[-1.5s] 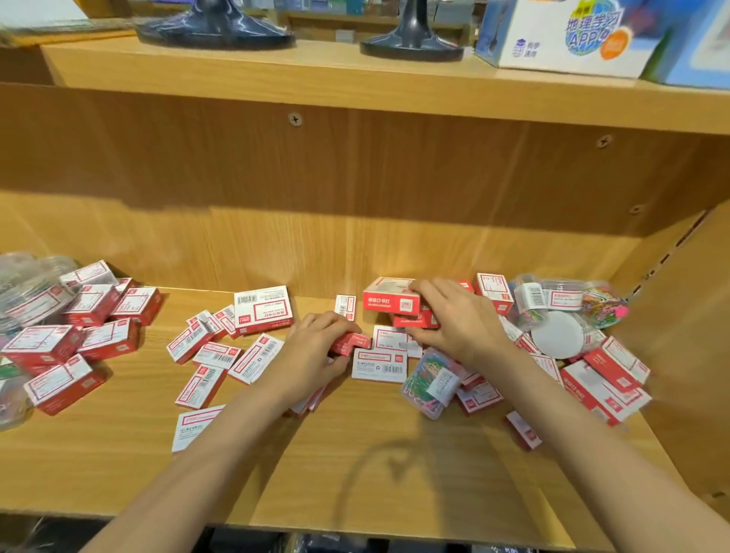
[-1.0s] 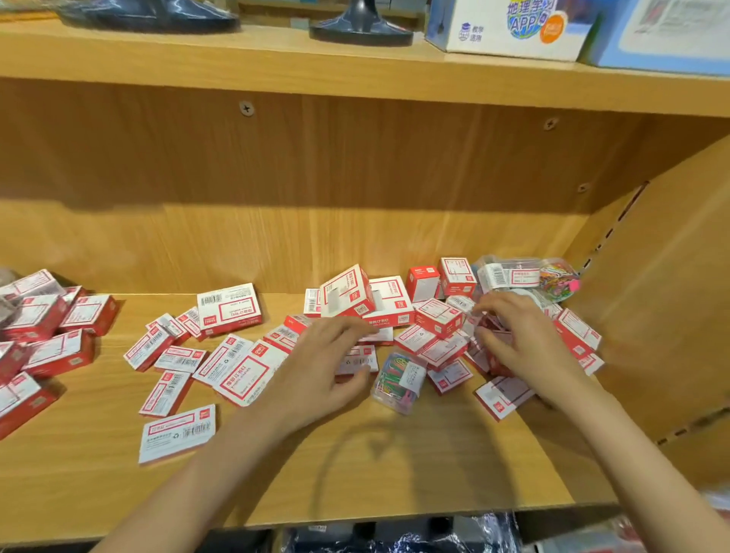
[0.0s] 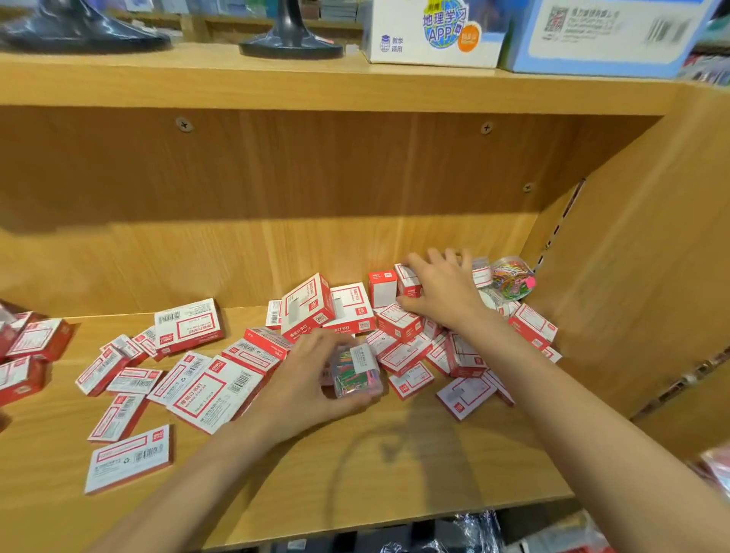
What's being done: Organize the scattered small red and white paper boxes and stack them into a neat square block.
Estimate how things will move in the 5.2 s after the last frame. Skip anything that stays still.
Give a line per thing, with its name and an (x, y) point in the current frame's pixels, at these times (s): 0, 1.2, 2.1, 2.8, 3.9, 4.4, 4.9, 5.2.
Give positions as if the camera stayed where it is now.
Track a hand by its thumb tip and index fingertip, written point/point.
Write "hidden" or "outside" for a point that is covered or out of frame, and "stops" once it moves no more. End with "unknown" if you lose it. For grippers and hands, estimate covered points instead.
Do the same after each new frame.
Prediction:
clear rectangular case of colored clips: (356, 368) outside outside stops
small red and white box: (407, 280) (19, 312) outside stops
clear plastic case with barcode label: hidden hidden hidden (442, 280) (314, 265) outside outside outside
clear round tub of colored pins: (480, 274) hidden hidden (469, 279) (400, 244) (119, 292) outside outside
left hand: (377, 400)/(364, 345) outside outside (347, 325)/(349, 297) (324, 275)/(305, 262) outside outside outside
right hand: (397, 294)/(407, 259) outside/(2, 308) (153, 287)/(143, 272) (434, 294)/(462, 258) (387, 260)/(408, 220) (94, 312)/(125, 276) outside outside

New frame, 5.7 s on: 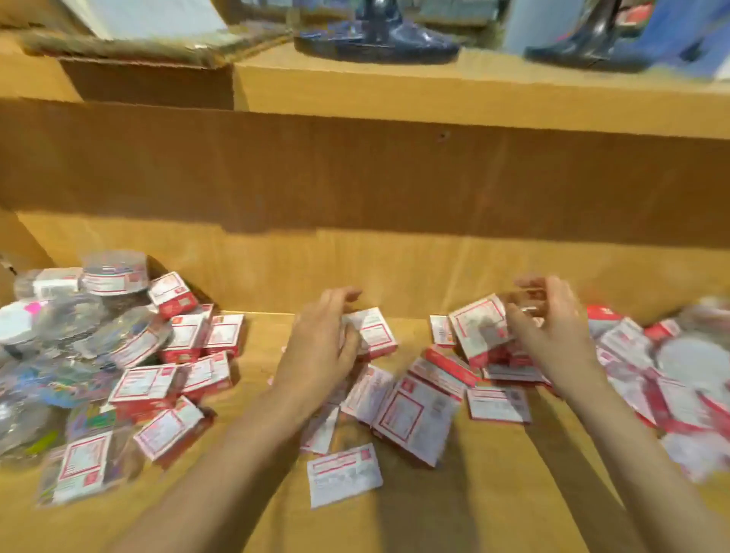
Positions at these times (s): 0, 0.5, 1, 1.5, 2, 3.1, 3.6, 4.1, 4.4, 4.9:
round jar with white lid: (693, 365) (693, 365) (688, 340) (686, 348) stops
small red and white box: (597, 356) (597, 356) (589, 358) (544, 342) (542, 322) (143, 405) (127, 389) (166, 379) (260, 317) (241, 329)
pair of small red and white boxes: hidden hidden hidden (601, 334) (634, 302) (196, 301) (216, 310) (206, 320) stops
left hand: (356, 325)/(362, 293) (535, 371)/(525, 340) (606, 378)/(590, 324) (552, 367)/(544, 317) (563, 342)/(546, 293) (165, 424)/(147, 363) (141, 407)/(127, 352) (185, 402)/(155, 336) (174, 403)/(187, 372) (231, 430)/(252, 390)
right hand: (504, 304)/(513, 289) (605, 374)/(596, 333) (687, 342)/(682, 313) (581, 340)/(585, 316) (616, 324)/(624, 281) (185, 314)/(203, 299) (232, 311)/(251, 311) (173, 388)/(170, 355) (239, 315)/(258, 290) (256, 322)/(250, 318)

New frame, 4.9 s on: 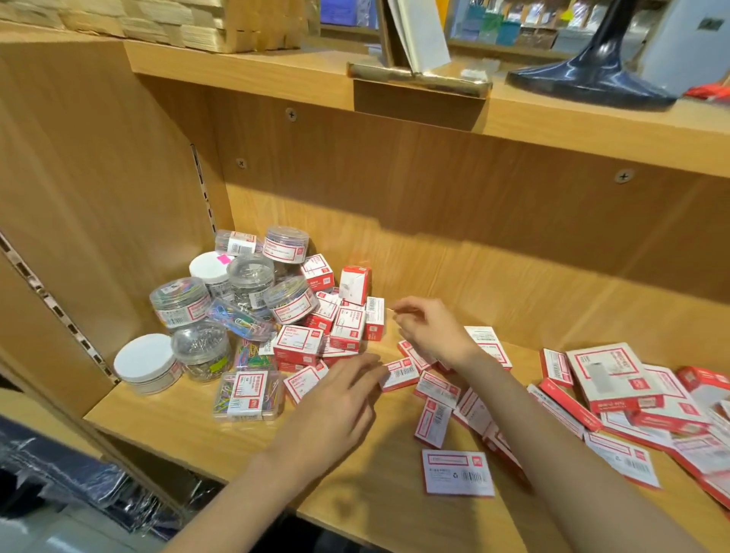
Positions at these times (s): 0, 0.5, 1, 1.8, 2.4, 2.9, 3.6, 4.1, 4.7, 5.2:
round jar with white lid: outside outside outside outside outside (543, 331) (197, 257) stops
clear round tub of colored paper clips: outside outside outside outside outside (623, 331) (288, 254) (292, 271) stops
large red and white box with barcode: (487, 345) (510, 358) (525, 360) stops
left hand: (368, 401)/(384, 372) (450, 409)/(452, 348) (480, 375)/(503, 345) outside outside (555, 335)/(547, 327) (219, 264)/(172, 235) (227, 305)/(221, 273) (548, 395)/(548, 370) outside
right hand: (390, 314)/(383, 309) (499, 381)/(494, 339) (652, 441)/(650, 412) outside outside (621, 357)/(640, 316) (275, 280)/(290, 244) (329, 291)/(331, 253) outside outside

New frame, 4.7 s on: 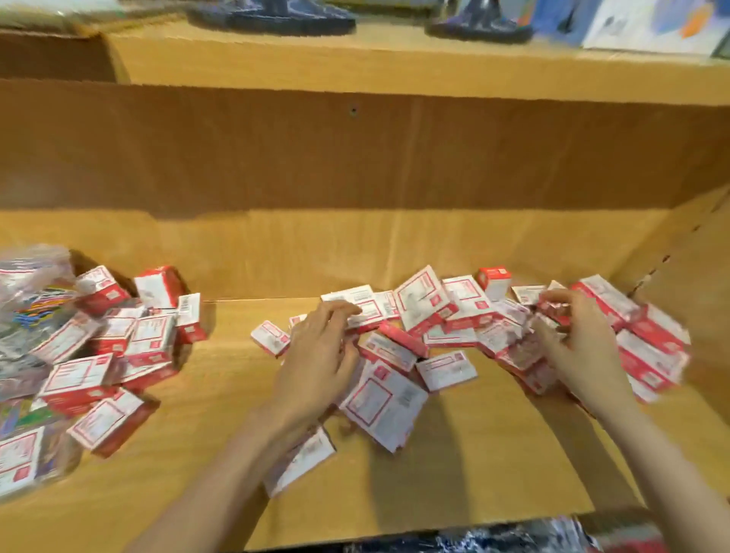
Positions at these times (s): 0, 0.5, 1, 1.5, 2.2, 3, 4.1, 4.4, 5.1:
small red and white box: (582, 353) (582, 353) (559, 323) (383, 308) (137, 419) hidden hidden hidden hidden
small red and white box: hidden hidden (612, 310) (394, 289) (195, 368) (140, 396) (133, 399) stops
small red and white box: (494, 283) (494, 283) (494, 283) (494, 283) (494, 283) (494, 283) (494, 283) (498, 289) (528, 337)
left hand: (354, 338)/(358, 313) (534, 335)/(526, 307) (586, 340)/(556, 290) (407, 325)/(376, 270) (164, 414)/(124, 417) (118, 422)/(104, 382) (428, 324)/(419, 288) (447, 318)/(441, 292) (530, 356)/(533, 305)
right hand: (531, 321)/(538, 299) (613, 326)/(614, 303) (624, 298)/(627, 277) (382, 321)/(394, 284) (198, 360)/(172, 341) (239, 345)/(240, 340) (512, 310)/(506, 276) (498, 296)/(496, 269) (583, 328)/(575, 302)

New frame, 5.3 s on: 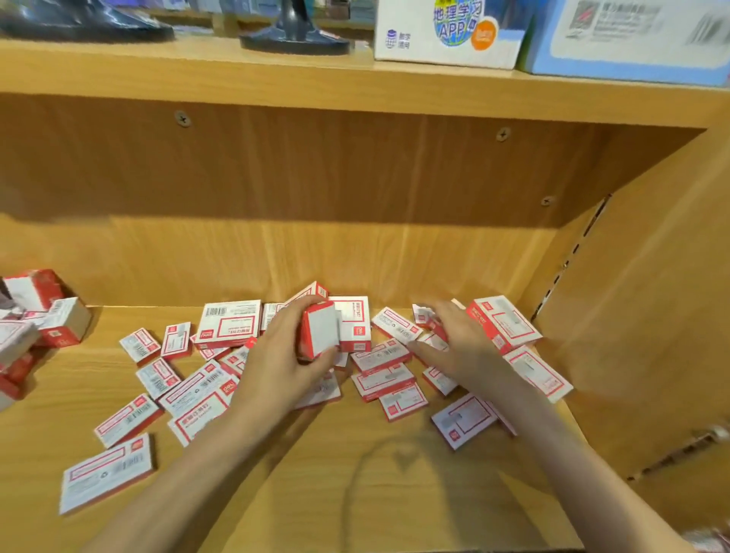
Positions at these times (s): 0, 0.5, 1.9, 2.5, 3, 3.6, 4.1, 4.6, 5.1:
small red and white box: (319, 330) (251, 322) (85, 385) (16, 409) outside (4, 302) stops
large red and white box: (351, 320) (361, 316) (413, 320) stops
large red and white box: (538, 373) (538, 373) (538, 373) (538, 373) (538, 373) (538, 373) (538, 373) (538, 373) (508, 389)
wide flat red and white box: (205, 415) (205, 415) (224, 429) (220, 356) (220, 356) (210, 363) (238, 316) (301, 310) (301, 310)
flat white box with red trim: (106, 473) (106, 473) (106, 473) (106, 473) (106, 473) (110, 471) (100, 404) (114, 419) (128, 435)
left hand: (334, 348)/(321, 296) (256, 339)/(255, 289) (114, 397)/(81, 354) (23, 424)/outside outside (81, 458)/(120, 397) (113, 416)/(102, 371) (177, 384)/(193, 359) (349, 393)/(358, 353)
right hand: (405, 339)/(412, 299) (346, 347)/(356, 290) (227, 468)/(204, 396) (27, 406)/(25, 367) outside (196, 394)/(206, 355) (228, 335)/(263, 310) (359, 319)/(358, 307) (481, 406)/(505, 357)

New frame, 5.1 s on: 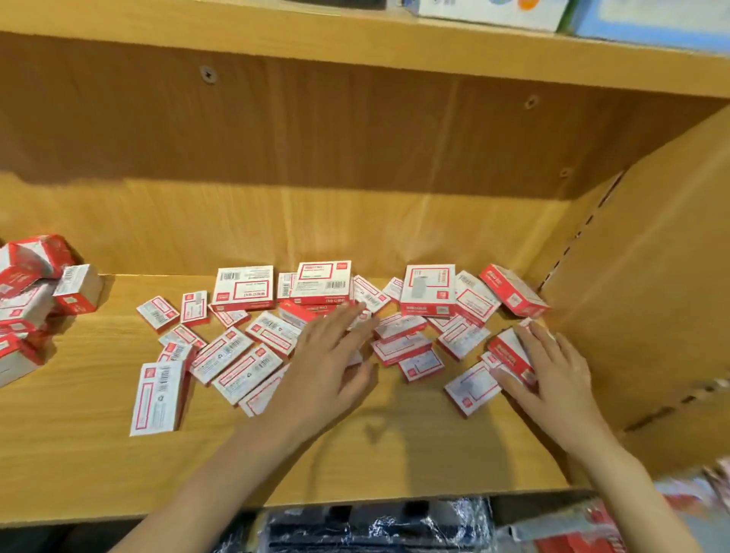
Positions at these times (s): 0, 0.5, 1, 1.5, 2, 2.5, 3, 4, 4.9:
large red and white box: (428, 290) (428, 290) (438, 280) (390, 271) (386, 274) (377, 275) (377, 275) (377, 276) (446, 263)
large red and white box: (513, 290) (498, 288) (549, 310) (561, 311) stops
large red and white box: (517, 352) (489, 369) (489, 369) (489, 369) (489, 369) (486, 363) (454, 335) (480, 330) (480, 330)
wide flat red and white box: (322, 279) (322, 279) (322, 279) (322, 279) (322, 279) (322, 279) (322, 279) (319, 282) (285, 293)
slim red and white box: (401, 347) (401, 347) (401, 347) (401, 347) (401, 347) (404, 348) (383, 352) (385, 365) (385, 365)
flat red and white box: (474, 296) (474, 296) (474, 296) (456, 288) (480, 285) (461, 299) (461, 299) hidden hidden
left hand: (372, 356)/(378, 318) (409, 342)/(412, 312) (462, 316)/(470, 277) (389, 275)/(396, 246) (382, 284)/(385, 258) (414, 364)/(408, 338) (386, 358)/(391, 330) (327, 302)/(301, 271) (419, 280)/(407, 258)
right hand: (495, 367)/(514, 322) (480, 317)/(500, 273) (555, 291)/(568, 282) (444, 309)/(455, 272) (461, 300)/(475, 272) (462, 363)/(470, 319) (432, 346)/(438, 303) (401, 292)/(375, 255) (456, 272)/(462, 247)

